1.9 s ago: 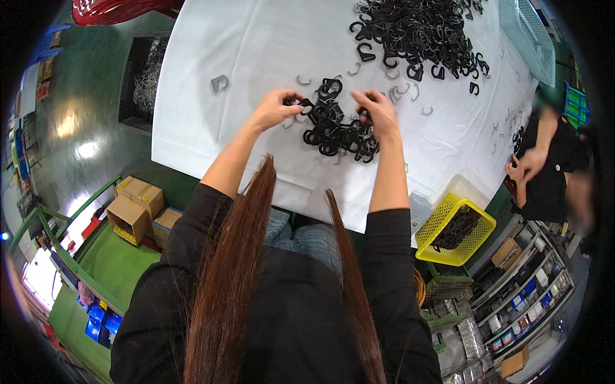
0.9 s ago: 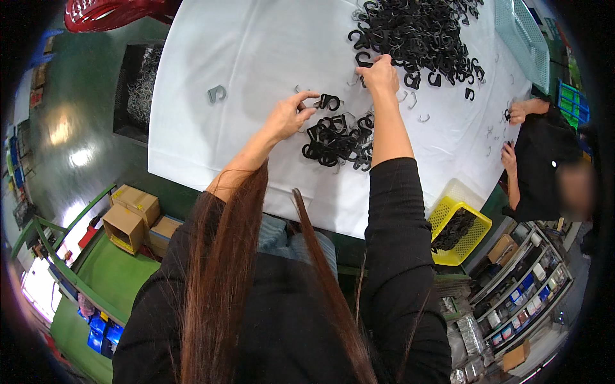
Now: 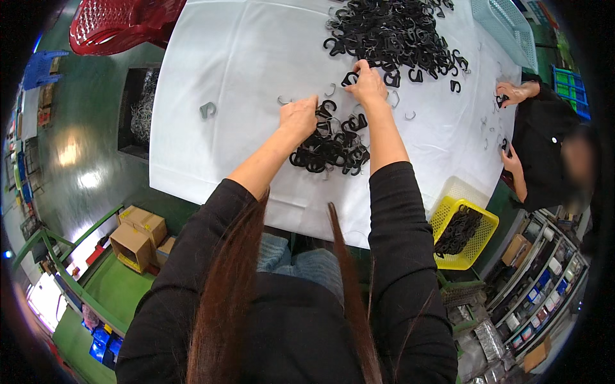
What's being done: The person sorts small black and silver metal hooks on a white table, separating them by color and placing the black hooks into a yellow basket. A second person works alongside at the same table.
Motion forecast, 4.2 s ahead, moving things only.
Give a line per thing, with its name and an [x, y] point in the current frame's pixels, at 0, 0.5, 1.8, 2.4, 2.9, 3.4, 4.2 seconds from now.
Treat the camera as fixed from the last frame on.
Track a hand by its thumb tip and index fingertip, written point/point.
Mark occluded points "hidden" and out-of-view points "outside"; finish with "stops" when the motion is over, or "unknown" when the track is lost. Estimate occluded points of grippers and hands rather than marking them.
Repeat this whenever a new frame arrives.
bunch of black hooks: [309, 110] [321, 106] [295, 118] [289, 114] [279, 111] [249, 116] [281, 118]
bunch of black hooks: [352, 78] [390, 150] [372, 143] [336, 110] [360, 132] [359, 143] [356, 159]
left hand: [321, 119]/[312, 105] [326, 115]/[313, 101] [301, 113]/[302, 109] [305, 115]/[295, 111] [281, 115]/[287, 105] [250, 111]/[258, 112] [296, 123]/[290, 122]
right hand: [348, 86]/[358, 71] [383, 149]/[390, 146] [377, 142]/[380, 137] [336, 116]/[347, 108] [363, 119]/[361, 119] [316, 110]/[339, 99] [342, 142]/[347, 146]

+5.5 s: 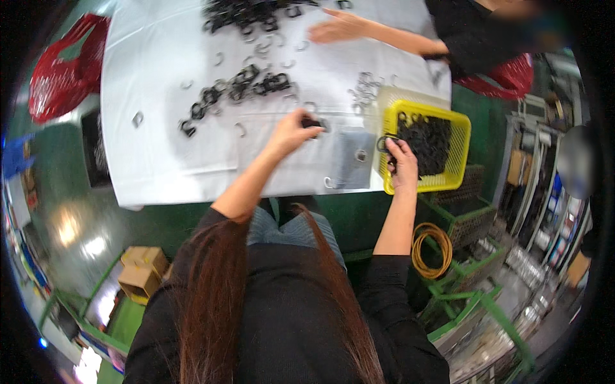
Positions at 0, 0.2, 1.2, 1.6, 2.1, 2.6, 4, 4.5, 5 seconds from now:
bunch of black hooks: [310, 123] [419, 133] hidden hidden hidden hidden hidden hidden hidden
bunch of black hooks: [390, 152] [443, 154] hidden hidden hidden hidden hidden hidden hidden
bunch of black hooks: hidden hidden hidden [197, 98] [192, 95] hidden [167, 106] [191, 134] [196, 137]
bunch of black hooks: hidden hidden [278, 82] [232, 78] [280, 70] [270, 82] [228, 96] [258, 102] [247, 113]
left hand: [320, 131]/[310, 125] [421, 142]/[409, 116] [211, 95]/[213, 94] [192, 93]/[197, 93] [188, 84]/[196, 88] [240, 87]/[237, 87] [161, 95]/[170, 87] [191, 134]/[184, 127] [194, 134]/[192, 131]
right hand: [387, 140]/[388, 141] [436, 144]/[448, 148] [263, 70]/[267, 71] [230, 78]/[240, 71] [280, 54]/[280, 53] [256, 77]/[262, 76] [227, 102]/[231, 93] [246, 105]/[252, 99] [245, 113]/[251, 107]

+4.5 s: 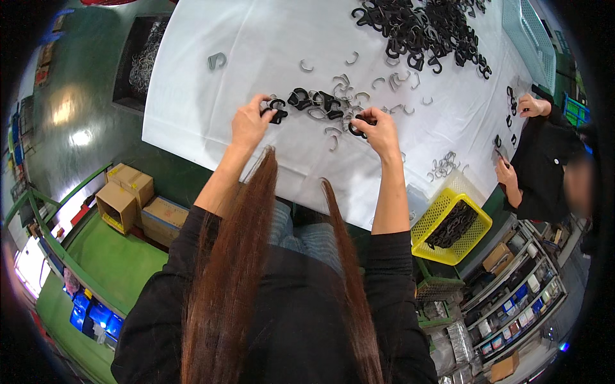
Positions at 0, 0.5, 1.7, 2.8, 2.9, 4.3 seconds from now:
bunch of black hooks: [361, 125] [341, 124] hidden hidden hidden hidden
bunch of black hooks: hidden hidden [310, 102] [292, 96] [293, 97] hidden
bunch of black hooks: hidden hidden hidden [333, 106] [332, 106] [437, 225]
left hand: [273, 111]/[267, 99] [280, 117]/[278, 110] [377, 143]/[376, 122] [285, 93]/[285, 96] [285, 94]/[284, 96] [421, 184]/[435, 175]
right hand: [350, 121]/[356, 117] [341, 124]/[348, 120] [413, 184]/[422, 179] [333, 116]/[342, 102] [333, 116]/[342, 100] [450, 224]/[445, 216]

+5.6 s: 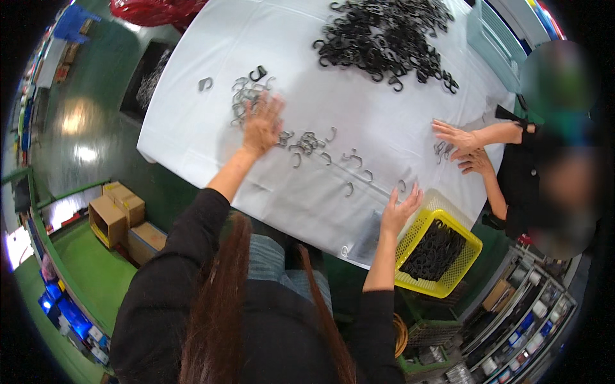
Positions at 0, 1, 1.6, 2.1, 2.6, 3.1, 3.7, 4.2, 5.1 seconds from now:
grey plastic hook: [206, 84] [206, 84] [206, 84] [206, 84] [206, 84] [225, 57] [243, 37] stops
pile of silver hooks: [252, 104] [255, 117] [250, 115] [250, 115] [252, 115] [242, 126] [195, 97] [139, 79] hidden
black plastic hook: [258, 73] [262, 78] [239, 117] [214, 147] [189, 156] [163, 133] [138, 109] [119, 138] hidden
left hand: [282, 125]/[286, 104] [247, 118]/[242, 97] [237, 107]/[245, 104] [206, 139]/[213, 134] [186, 142]/[192, 145] [234, 61]/[236, 60] [136, 97]/[143, 98] [116, 134]/[120, 129] [305, 47]/[305, 45]
right hand: [397, 195]/[413, 190] [263, 77]/[276, 73] [423, 146]/[438, 148] [292, 120]/[297, 101] [266, 104]/[278, 86] [311, 146]/[322, 136] [194, 94]/[203, 82] [136, 82]/[140, 77] [442, 213]/[451, 212]

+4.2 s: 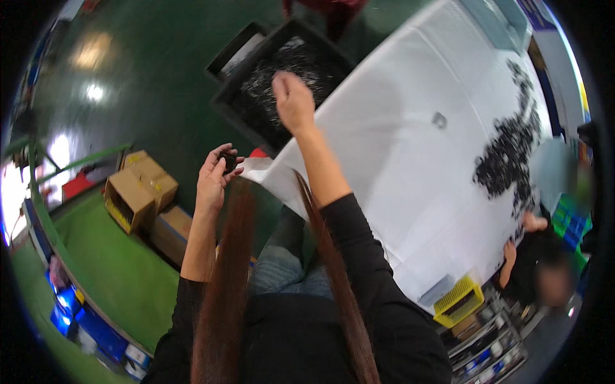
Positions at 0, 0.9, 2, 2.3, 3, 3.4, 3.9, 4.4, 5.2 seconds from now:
pile of black and silver hooks: hidden [483, 162] [483, 162] [443, 216] [454, 227] stops
bunch of black hooks: hidden hidden [458, 244] [451, 261] [454, 273] [448, 271] [451, 260] [451, 244] [448, 288]
bunch of black hooks: hidden hidden hidden hidden hidden [447, 241] [443, 245] [447, 247] [440, 252]
left hand: [224, 156]/[231, 146] [465, 149]/[462, 143] [448, 195]/[444, 190] [443, 216]/[453, 206] [436, 249]/[447, 247] [448, 248]/[446, 242] [447, 245]/[444, 240] [459, 238]/[454, 242] [444, 255]/[441, 250]
right hand: [277, 86]/[281, 79] [475, 282]/[479, 282] [462, 239]/[465, 233] [455, 260]/[459, 256] [457, 272]/[458, 269] [455, 265]/[452, 262] [453, 258]/[451, 257] [448, 248]/[454, 242] [455, 282]/[451, 282]

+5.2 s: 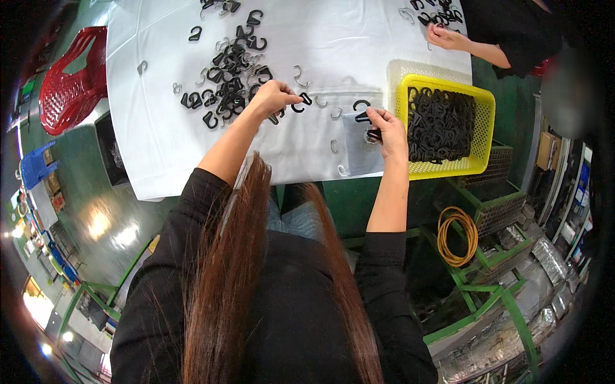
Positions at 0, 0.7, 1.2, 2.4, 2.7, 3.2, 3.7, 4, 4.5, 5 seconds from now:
bunch of black hooks: [370, 125] [453, 112] hidden hidden hidden hidden hidden hidden hidden hidden
bunch of black hooks: hidden hidden hidden [218, 62] [232, 65] [190, 83] [235, 97] [215, 113] [241, 100] [261, 106]
bunch of black hooks: hidden hidden [265, 19] [284, 51] [280, 52] [290, 54] [307, 78] [305, 87] [301, 102] [344, 109]
left hand: [301, 101]/[292, 101] [388, 75]/[382, 60] [260, 39]/[247, 34] [222, 59]/[225, 60] [236, 69]/[232, 68] [197, 66]/[206, 70] [241, 99]/[232, 96] [219, 100]/[221, 102] [243, 103]/[233, 99] [265, 92]/[271, 92]
right hand: [368, 109]/[369, 113] [439, 104]/[458, 104] [261, 20]/[278, 11] [277, 44]/[286, 44] [278, 51]/[288, 52] [283, 53]/[292, 53] [290, 64]/[295, 66] [264, 113]/[285, 102] [292, 100]/[299, 98] [340, 103]/[342, 100]

